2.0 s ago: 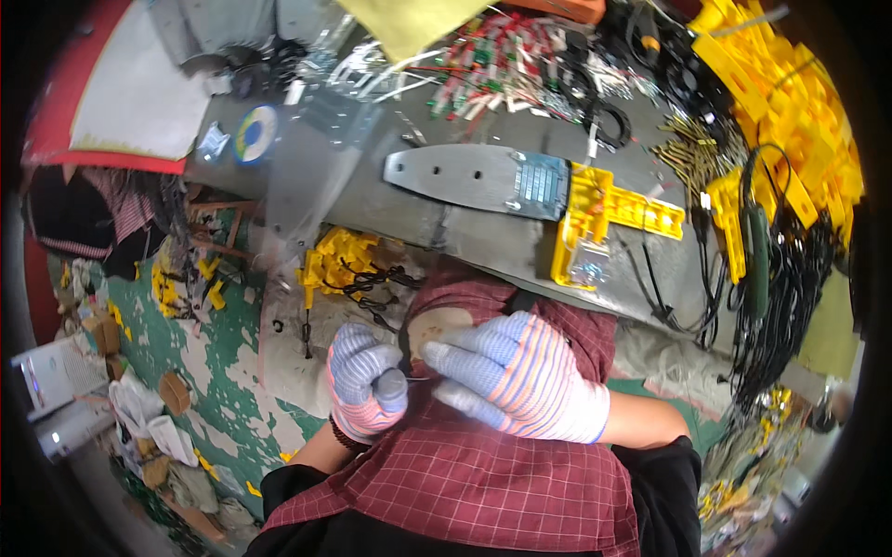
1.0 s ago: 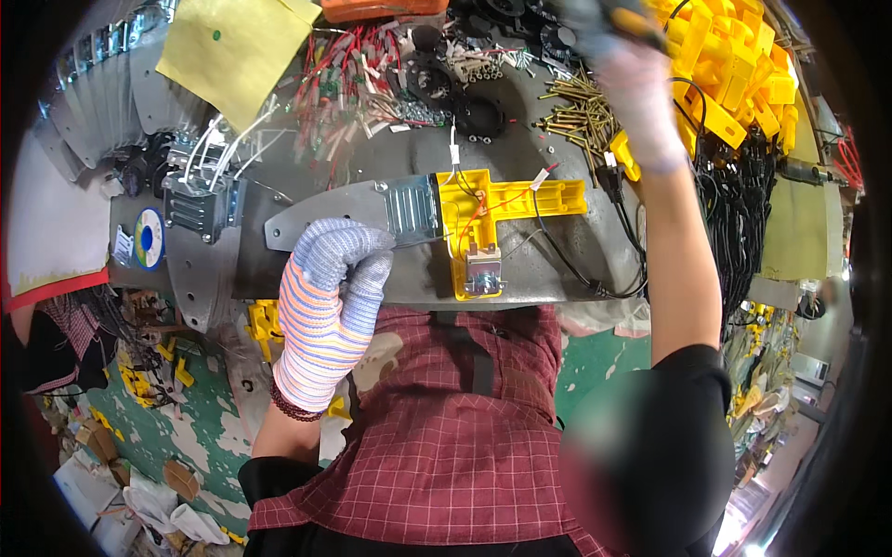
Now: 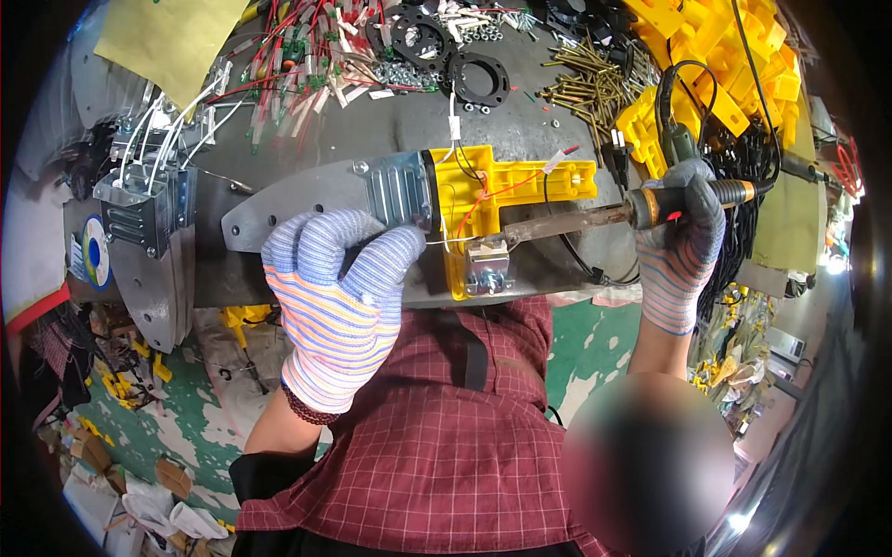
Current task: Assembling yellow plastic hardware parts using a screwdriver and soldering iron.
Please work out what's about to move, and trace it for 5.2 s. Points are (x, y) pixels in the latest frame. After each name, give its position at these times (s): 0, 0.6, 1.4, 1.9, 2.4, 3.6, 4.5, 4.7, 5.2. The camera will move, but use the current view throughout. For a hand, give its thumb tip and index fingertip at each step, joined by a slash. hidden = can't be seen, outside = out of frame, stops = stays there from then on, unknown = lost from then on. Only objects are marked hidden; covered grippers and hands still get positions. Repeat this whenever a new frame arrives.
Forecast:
thin silver solder wire: (449, 241) (455, 243) (468, 244) (472, 242) hidden hidden hidden hidden hidden
left hand: (389, 249)/(403, 234) (402, 259)/(425, 242) (417, 259)/(447, 243) (420, 257)/(443, 237) (400, 91)/(390, 75) (467, 187)/(487, 167) (471, 190)/(488, 174) stops
right hand: (693, 186)/(679, 178) (692, 188)/(677, 180) (695, 185)/(687, 181) (697, 187)/(686, 180) (689, 199)/(678, 190) (696, 197)/(685, 183) (677, 203)/(684, 169) stops

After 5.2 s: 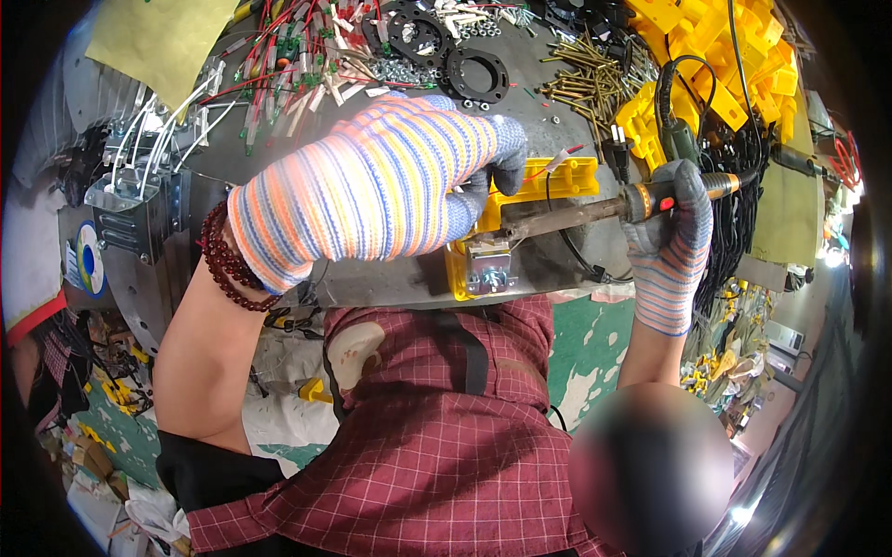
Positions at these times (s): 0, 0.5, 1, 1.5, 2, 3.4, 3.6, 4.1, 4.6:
soldering iron with black and orange handle: (630, 203) (653, 206) (647, 215) (646, 218) (643, 218) (637, 208) (636, 208) stops
thin silver solder wire: hidden hidden hidden hidden hidden hidden (451, 273) (479, 222) (488, 238)
white sleeved lead wire: hidden hidden (475, 234) (475, 236) (475, 237) (459, 197) stops
left hand: (466, 189)/(488, 174) (471, 193)/(489, 175) (465, 200)/(483, 181) (467, 204)/(483, 183) (460, 204)/(475, 186) (325, 340)/(312, 322) (405, 274)/(424, 247) (422, 242)/(439, 223) (431, 252)/(471, 208)
right hand: (677, 192)/(671, 169) (669, 208)/(695, 167) (669, 207)/(688, 180) (701, 189)/(688, 184) (698, 190)/(684, 181) (689, 188)/(680, 181) (679, 192)/(674, 181) (691, 189)/(681, 184) (689, 191)/(678, 184)

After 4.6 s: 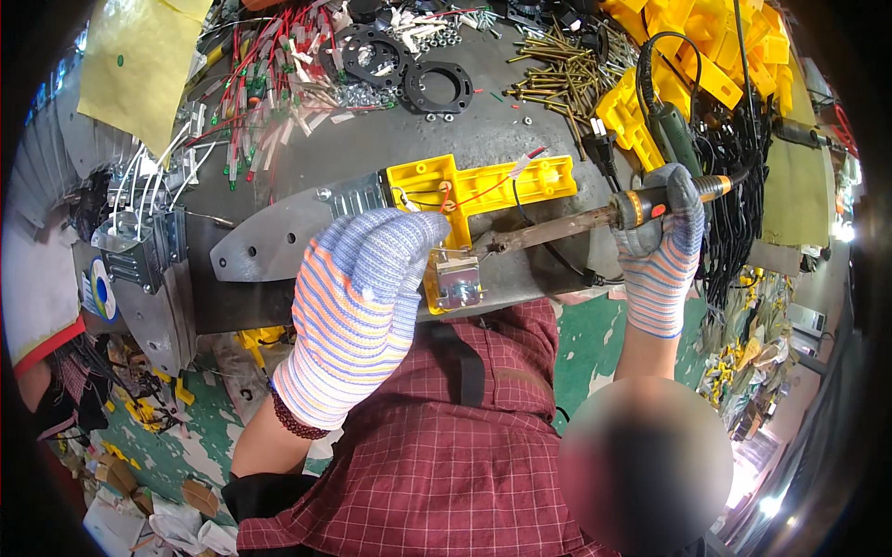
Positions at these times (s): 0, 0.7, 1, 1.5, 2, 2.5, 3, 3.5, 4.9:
soldering iron with black and orange handle: (622, 210) (624, 212) (624, 213) (625, 213) (626, 210) (630, 210) (649, 209) (626, 202) outside
thin silver solder wire: (454, 251) (460, 249) (200, 214) hidden hidden hidden hidden hidden hidden
red lead wire with white sleeve: (521, 164) (521, 164) (521, 164) (521, 164) (499, 192) (489, 214) (491, 220) (491, 217) hidden
left hand: (402, 269)/(431, 223) (423, 258)/(436, 231) (329, 153)/(281, 156) (519, 172)/(508, 142) (486, 172)/(495, 157) (462, 225)/(499, 198) (464, 222)/(491, 189) (464, 219)/(490, 192) (469, 237)/(489, 207)
right hand: (679, 180)/(669, 173) (679, 184)/(667, 178) (681, 184)/(669, 178) (679, 185)/(668, 180) (679, 181)/(671, 179) (685, 193)/(674, 184) (700, 187)/(690, 180) (685, 178)/(670, 171) outside

